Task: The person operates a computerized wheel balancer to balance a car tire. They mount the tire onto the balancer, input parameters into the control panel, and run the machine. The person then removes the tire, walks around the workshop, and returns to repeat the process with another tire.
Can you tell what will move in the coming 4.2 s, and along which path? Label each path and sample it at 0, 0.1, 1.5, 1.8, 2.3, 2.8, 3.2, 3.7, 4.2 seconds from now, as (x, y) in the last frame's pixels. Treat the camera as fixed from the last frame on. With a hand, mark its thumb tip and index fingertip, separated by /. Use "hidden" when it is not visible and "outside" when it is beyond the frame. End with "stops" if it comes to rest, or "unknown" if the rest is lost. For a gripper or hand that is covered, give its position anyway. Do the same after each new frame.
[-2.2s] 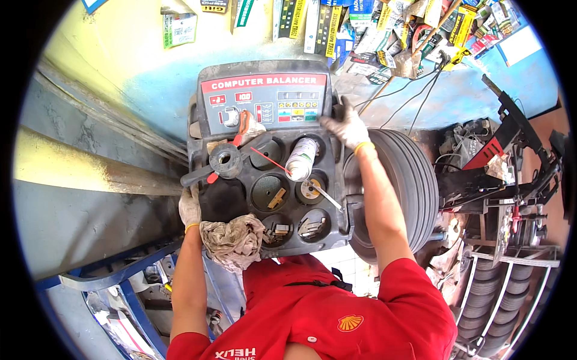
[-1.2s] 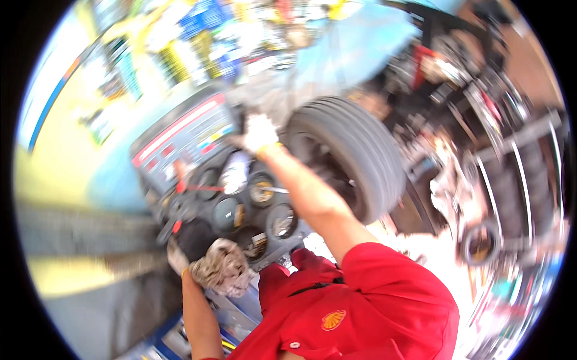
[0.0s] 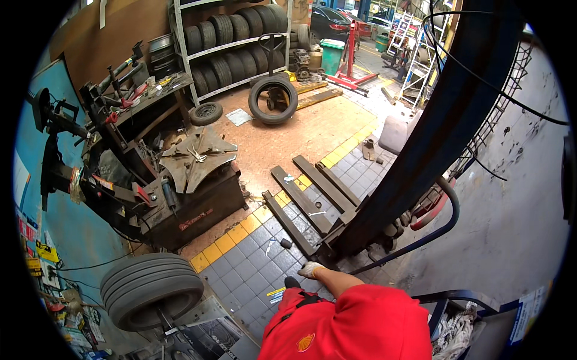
left hand: (205, 307)/(213, 308) (205, 306)/(213, 307) (228, 338)/(238, 339) outside outside (149, 280)/(130, 277) (224, 257)/(221, 263) (224, 201)/(223, 206) (251, 169)/(246, 176)
right hand: (299, 273)/(305, 272) (291, 267)/(297, 267) (283, 268)/(290, 265) (301, 260)/(303, 260) (300, 260)/(304, 259) (299, 243)/(304, 243) (312, 225)/(317, 229) (323, 218)/(327, 223) (335, 195)/(334, 201)

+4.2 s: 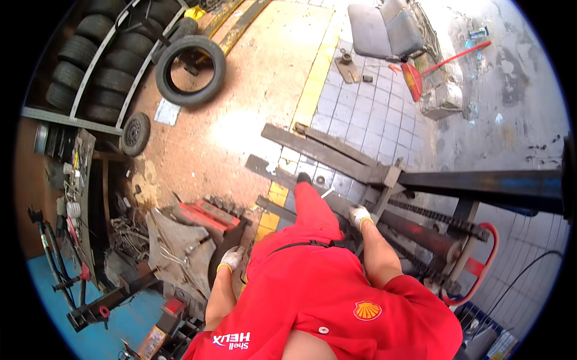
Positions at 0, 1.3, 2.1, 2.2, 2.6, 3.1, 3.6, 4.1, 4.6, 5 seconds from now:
left hand: (243, 244)/(241, 246) (235, 57)/(233, 64) (266, 19)/(264, 25) (270, 14)/(268, 19) outside outside outside outside outside outside
right hand: (350, 206)/(350, 207) (352, 137)/(355, 134) outside (335, 2)/(336, 5) (357, 30)/(359, 34) outside outside outside outside outside

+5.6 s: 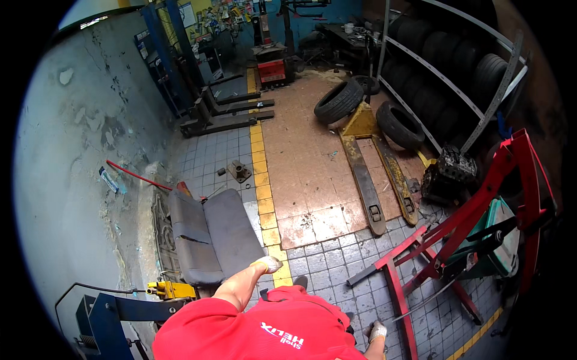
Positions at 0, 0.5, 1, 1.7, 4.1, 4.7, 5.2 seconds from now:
left hand: (283, 263)/(278, 264) (245, 270)/(249, 272) (252, 187)/(251, 194) (224, 160)/(224, 166) (201, 89)/(203, 89) (205, 87)/(205, 88) (206, 66)/(206, 70)
right hand: (376, 320)/(373, 322) (357, 263)/(356, 264) (343, 200)/(342, 200) (312, 152)/(310, 152) (243, 76)/(244, 77) (232, 67)/(234, 70) (230, 57)/(231, 61)

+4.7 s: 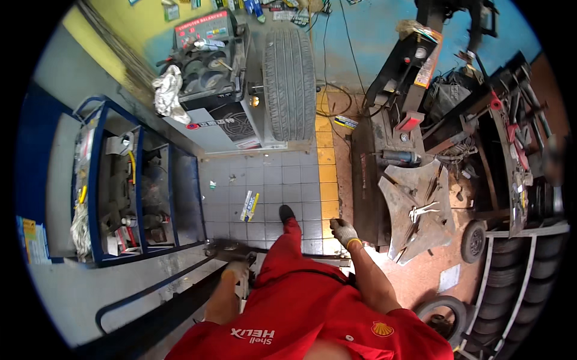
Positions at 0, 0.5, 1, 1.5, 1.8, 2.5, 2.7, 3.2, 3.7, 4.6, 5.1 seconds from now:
car wheel with black tire and grey alloy rim: (289, 85) (289, 85) (288, 86) (298, 87) (309, 92) (318, 92) (328, 97) (316, 90) (327, 100) (329, 106) (327, 107)
left hand: (247, 273)/(248, 271) (234, 183)/(235, 187) (213, 178)/(216, 184) (175, 81)/(170, 82) (178, 66)/(174, 64) stops
right hand: (330, 221)/(332, 223) (328, 158)/(326, 164) (307, 64)/(321, 68) (318, 76)/(324, 77) (336, 98)/(339, 99) (345, 80)/(355, 86) (352, 101)/(364, 100) (336, 95)/(335, 103) (347, 122)/(343, 123) (344, 133)/(344, 130) (344, 133)/(342, 129)

